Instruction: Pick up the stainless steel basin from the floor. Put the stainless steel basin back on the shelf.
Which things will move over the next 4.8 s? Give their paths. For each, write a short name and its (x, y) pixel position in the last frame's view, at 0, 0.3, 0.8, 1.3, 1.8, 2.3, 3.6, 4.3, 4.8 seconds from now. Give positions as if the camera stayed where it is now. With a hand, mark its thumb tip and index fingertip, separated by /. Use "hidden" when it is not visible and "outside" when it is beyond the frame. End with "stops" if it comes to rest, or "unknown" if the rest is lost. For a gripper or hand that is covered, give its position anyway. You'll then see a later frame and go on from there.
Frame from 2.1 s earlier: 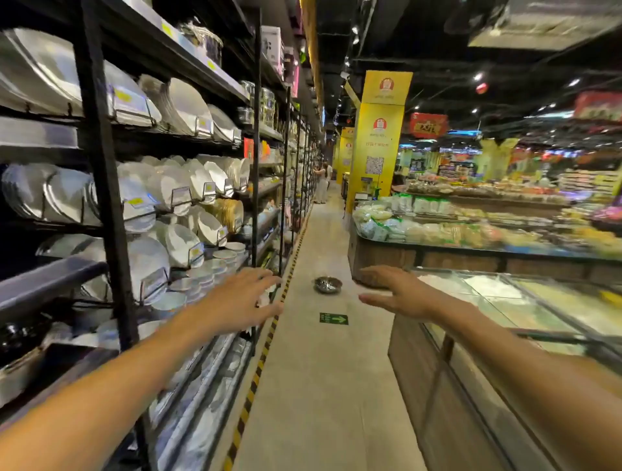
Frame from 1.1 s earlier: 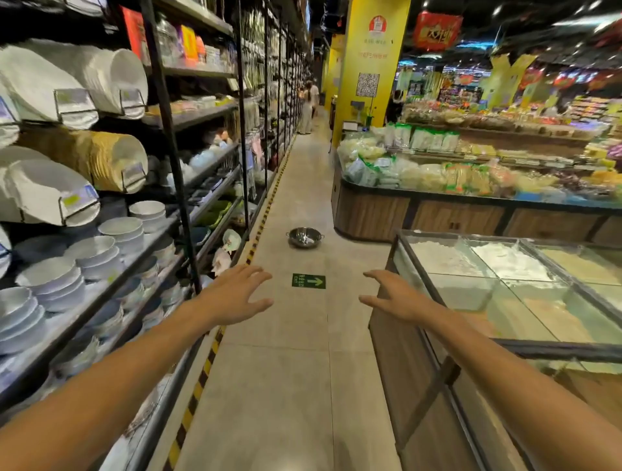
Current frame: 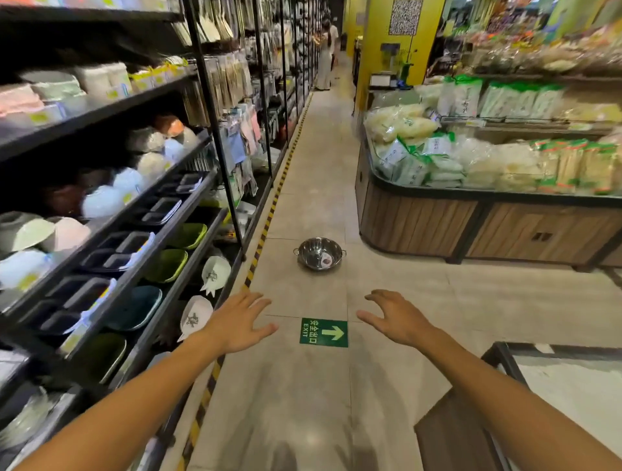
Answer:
divided stainless steel basin: (320, 254) (320, 254) (320, 254) (320, 254) (320, 254) (320, 254) (316, 224) (313, 150) (309, 139)
left hand: (276, 323)/(270, 298) (287, 257)/(280, 244) (297, 209)/(292, 206) (306, 177)/(297, 186) (303, 202)/(298, 207) (303, 248)/(299, 246) (299, 224)/(290, 219) (292, 152)/(282, 143) (289, 142)/(279, 128)
right hand: (358, 312)/(367, 298) (344, 253)/(354, 250) (344, 213)/(352, 212) (342, 188)/(347, 191) (339, 210)/(343, 212) (336, 247)/(341, 245) (334, 224)/(343, 219) (335, 149)/(346, 141) (331, 137)/(338, 127)

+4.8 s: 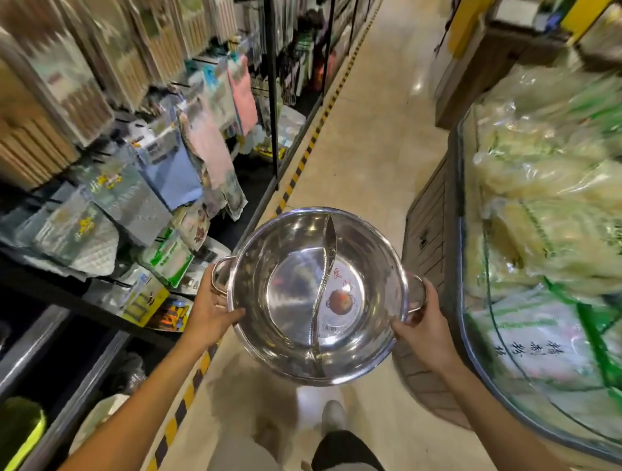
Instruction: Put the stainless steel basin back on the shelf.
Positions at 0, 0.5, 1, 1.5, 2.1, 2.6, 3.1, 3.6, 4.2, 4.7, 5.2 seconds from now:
divided stainless steel basin: (318, 295) (237, 326) outside hidden hidden hidden hidden hidden hidden hidden hidden
left hand: (248, 309)/(224, 256) (183, 406)/(108, 382) outside unknown
right hand: (385, 320)/(419, 276) (308, 303)/(310, 246) outside/(98, 457) unknown

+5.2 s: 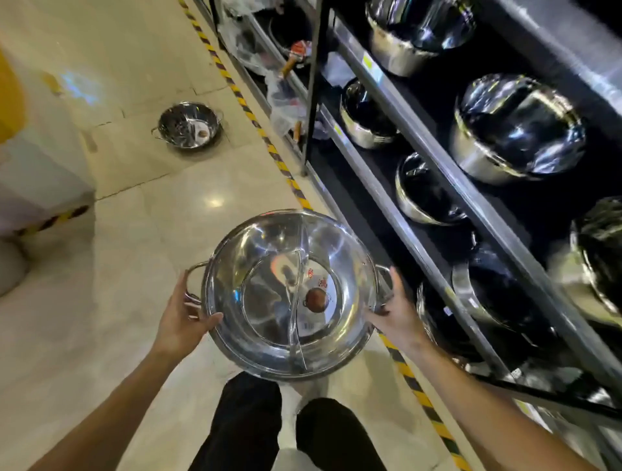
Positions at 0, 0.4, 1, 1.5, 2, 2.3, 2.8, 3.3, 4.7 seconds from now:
divided stainless steel basin: (291, 294) (307, 263) (330, 259) (343, 231) (355, 232) (359, 233) (383, 238) (388, 242) (394, 242)
left hand: (224, 317)/(196, 266) (251, 277)/(234, 240) (294, 258)/(283, 239) (314, 224)/(314, 209) (324, 223)/(325, 212) (331, 222)/(327, 209) (358, 233)/(349, 209) (362, 238)/(357, 220) (368, 261)/(378, 244)
right hand: (356, 313)/(392, 267) (359, 283)/(387, 254) (361, 269)/(382, 254) (376, 241)/(396, 233) (385, 242)/(408, 240) (388, 246)/(410, 244) (403, 254)/(417, 260) (403, 259)/(426, 263) (387, 269)/(398, 259)

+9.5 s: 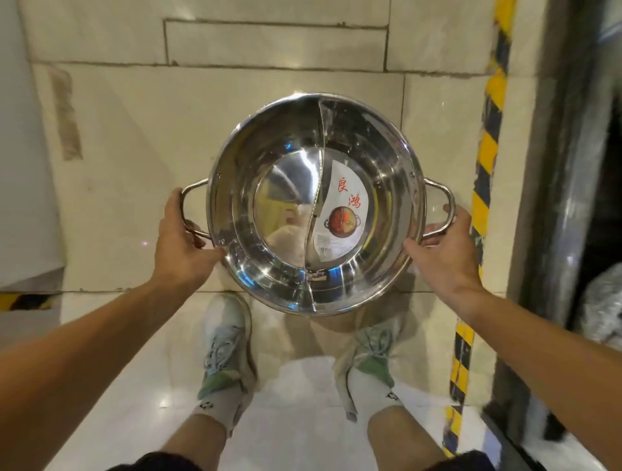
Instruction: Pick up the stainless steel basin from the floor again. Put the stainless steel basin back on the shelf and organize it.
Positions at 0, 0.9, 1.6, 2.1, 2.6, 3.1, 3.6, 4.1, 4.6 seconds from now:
divided stainless steel basin: (317, 204) hidden hidden hidden hidden hidden outside outside outside

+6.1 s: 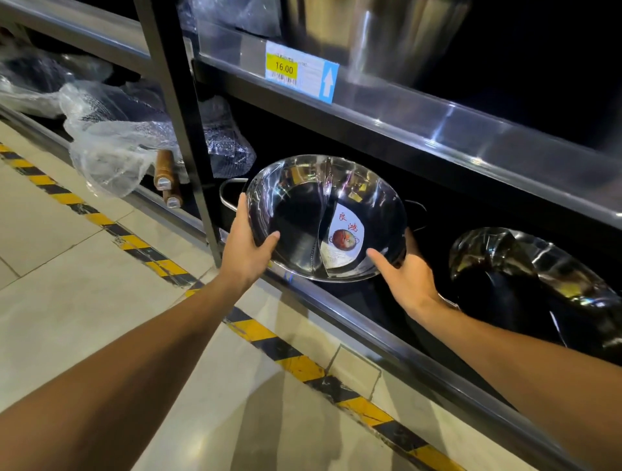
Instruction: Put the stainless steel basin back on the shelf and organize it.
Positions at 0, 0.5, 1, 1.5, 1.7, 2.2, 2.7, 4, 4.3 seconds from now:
divided stainless steel basin: (326, 218) (334, 228) (335, 228) (330, 208) (329, 207) (338, 204) stops
left hand: (276, 233)/(244, 191) (293, 240)/(271, 206) (300, 292)/(294, 253) (303, 256)/(293, 222) (309, 277)/(312, 240) (315, 269)/(316, 230) (326, 260)/(318, 222) (473, 349)/(475, 301) (476, 366)/(496, 326)
right hand: (369, 251)/(403, 223) (366, 262)/(402, 237) (363, 285)/(382, 260) (357, 255)/(372, 235) (357, 257)/(370, 234) (344, 281)/(360, 238) (351, 278)/(357, 235) (557, 415)/(572, 362) (559, 435)/(576, 381)

